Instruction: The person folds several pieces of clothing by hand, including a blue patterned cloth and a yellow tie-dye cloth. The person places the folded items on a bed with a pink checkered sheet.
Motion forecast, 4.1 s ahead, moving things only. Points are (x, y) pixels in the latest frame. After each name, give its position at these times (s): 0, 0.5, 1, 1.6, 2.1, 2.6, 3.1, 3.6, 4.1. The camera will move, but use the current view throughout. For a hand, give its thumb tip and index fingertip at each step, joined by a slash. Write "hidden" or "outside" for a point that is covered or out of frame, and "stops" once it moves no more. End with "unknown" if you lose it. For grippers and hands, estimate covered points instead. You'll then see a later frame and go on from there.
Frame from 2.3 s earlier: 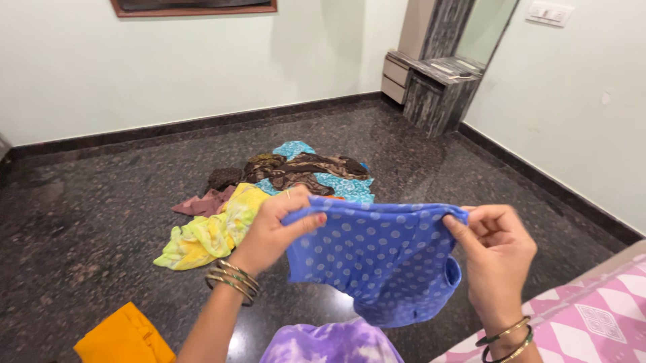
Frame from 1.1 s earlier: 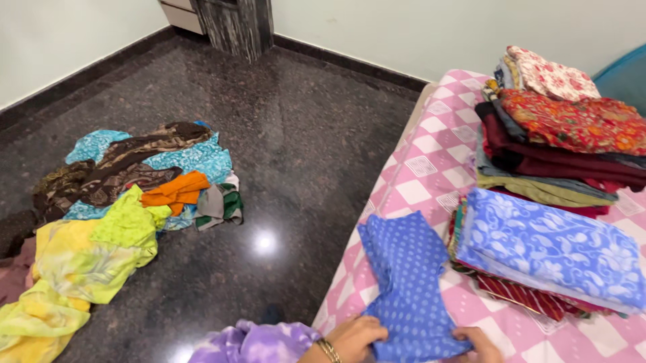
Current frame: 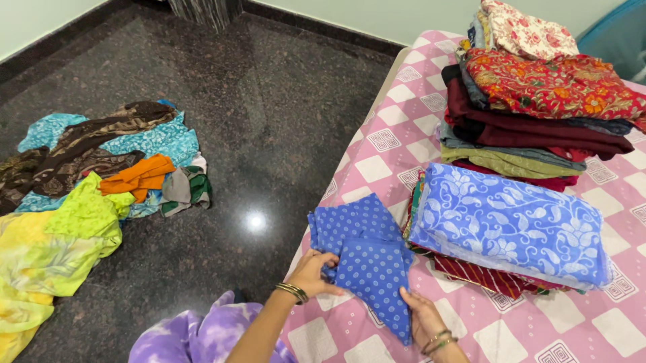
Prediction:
blue dotted blouse: (365, 260) (369, 276) (363, 293) (420, 307) (558, 358) (526, 269) (538, 244) (536, 258) hidden
folded blue floral cloth: (510, 224) (510, 224) (510, 224) (510, 224) (523, 229) (547, 216) (551, 210) (542, 220) (519, 229)
left hand: (340, 294)/(338, 264) (361, 322)/(380, 299) (364, 308)/(358, 300) (439, 251)/(456, 246) (507, 246)/(526, 248) (540, 204)/(573, 208) (544, 206)/(571, 205) (532, 235)/(556, 236) (496, 258)/(553, 263)
right hand: (400, 290)/(392, 287) (390, 347)/(409, 313) (384, 309)/(376, 279) (448, 327)/(454, 309) (565, 335)/(571, 331) (539, 261)/(552, 278) (532, 195)/(537, 199) (479, 225)/(490, 210) (529, 260)/(542, 252)

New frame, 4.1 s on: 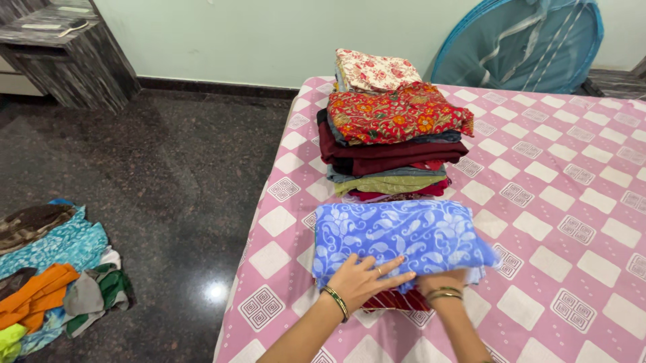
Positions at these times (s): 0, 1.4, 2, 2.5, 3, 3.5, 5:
folded blue floral cloth: (399, 240) (386, 232) (386, 232) hidden hidden hidden hidden
left hand: (375, 280)/(415, 271) (370, 301)/(385, 266) (253, 315)/(245, 281) outside outside outside outside
right hand: (420, 263)/(430, 251) (385, 234)/(401, 207) (369, 221)/(384, 200) (154, 350)/(150, 337) outside outside outside

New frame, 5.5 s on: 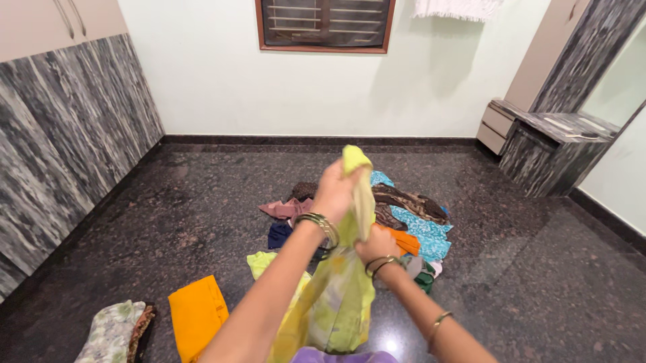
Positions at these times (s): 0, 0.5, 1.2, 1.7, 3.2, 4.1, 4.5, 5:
yellow-green tie-dye cloth: (333, 277) (316, 228) (347, 271) (365, 261) (356, 294) (327, 284) (344, 311) (339, 307)
left hand: (360, 165)/(365, 164) (167, 109)/(180, 106) (346, 147)/(351, 149) (326, 194)/(321, 188) (387, 224)/(386, 228) (215, 194)/(219, 200) (319, 238)/(322, 234) (350, 252)/(353, 260)
right hand: (360, 242)/(370, 237) (438, 169)/(438, 167) (382, 214)/(385, 204) (412, 179)/(404, 177) (383, 225)/(387, 216) (432, 219)/(426, 222) (397, 233)/(397, 242) (376, 281)/(383, 275)

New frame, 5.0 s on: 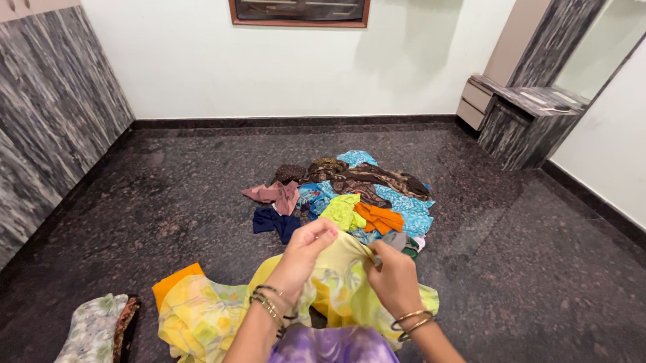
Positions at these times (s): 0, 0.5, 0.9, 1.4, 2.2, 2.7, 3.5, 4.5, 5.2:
yellow-green tie-dye cloth: (328, 287) (332, 290) (326, 262) (307, 281) (316, 300) (331, 278) (340, 261) (325, 294) (336, 263)
left hand: (336, 233)/(339, 241) (339, 239)/(344, 244) (239, 196)/(248, 198) (193, 227)/(203, 223) (312, 264)/(314, 256) (326, 218)/(332, 218) (188, 213)/(192, 209) (344, 249)/(345, 251) (202, 205)/(210, 205)
right hand: (363, 260)/(369, 253) (383, 252)/(388, 246) (437, 235)/(434, 227) (416, 256)/(414, 248) (359, 257)/(359, 269) (389, 256)/(393, 254) (480, 202)/(475, 189) (350, 265)/(353, 260) (504, 214)/(502, 210)

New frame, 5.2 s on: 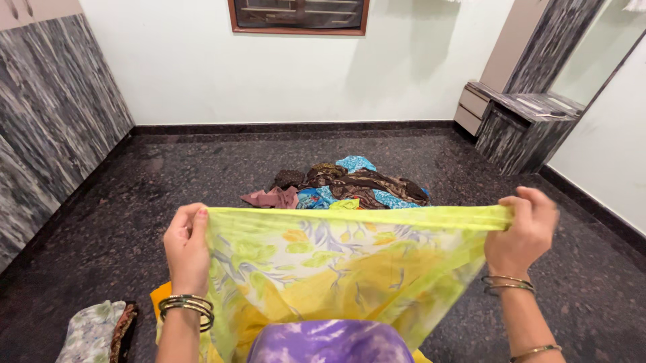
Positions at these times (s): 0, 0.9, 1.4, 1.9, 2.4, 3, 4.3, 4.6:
yellow-green tie-dye cloth: (338, 267) (337, 299) (341, 280) (330, 276) (284, 303) (340, 271) (331, 269) (323, 282)
left hand: (202, 212)/(210, 212) (361, 255)/(362, 244) (317, 220)/(325, 220) (175, 238)/(181, 233) (361, 274)/(361, 258) (257, 205)/(265, 204) (217, 207)/(227, 205) (210, 223)/(216, 222)
right hand: (502, 216)/(500, 212) (370, 256)/(363, 250) (409, 258)/(406, 252) (499, 223)/(488, 216) (367, 260)/(365, 265) (448, 244)/(445, 238) (459, 229)/(456, 222) (433, 233)/(422, 222)

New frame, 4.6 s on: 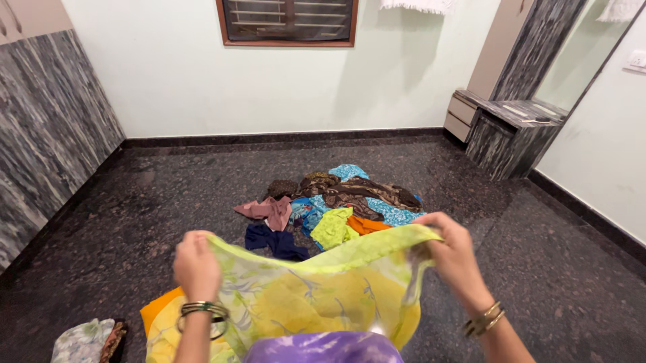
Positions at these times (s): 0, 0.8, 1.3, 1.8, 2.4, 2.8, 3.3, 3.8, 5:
yellow-green tie-dye cloth: (318, 290) (332, 305) (345, 315) (344, 297) (341, 311) (340, 308) (337, 295) (336, 292) (347, 284)
left hand: (204, 234)/(210, 233) (326, 269)/(328, 278) (335, 318)/(328, 314) (282, 258)/(283, 259) (341, 303)/(325, 295) (283, 309)/(277, 310) (328, 243)/(325, 245) (334, 243)/(332, 244) (293, 259)/(292, 263)
right hand: (425, 239)/(414, 228) (415, 268)/(403, 269) (433, 250)/(421, 248) (476, 233)/(471, 232) (393, 249)/(387, 249) (476, 212)/(472, 209) (396, 251)/(390, 252) (400, 243)/(395, 237) (453, 212)/(445, 215)

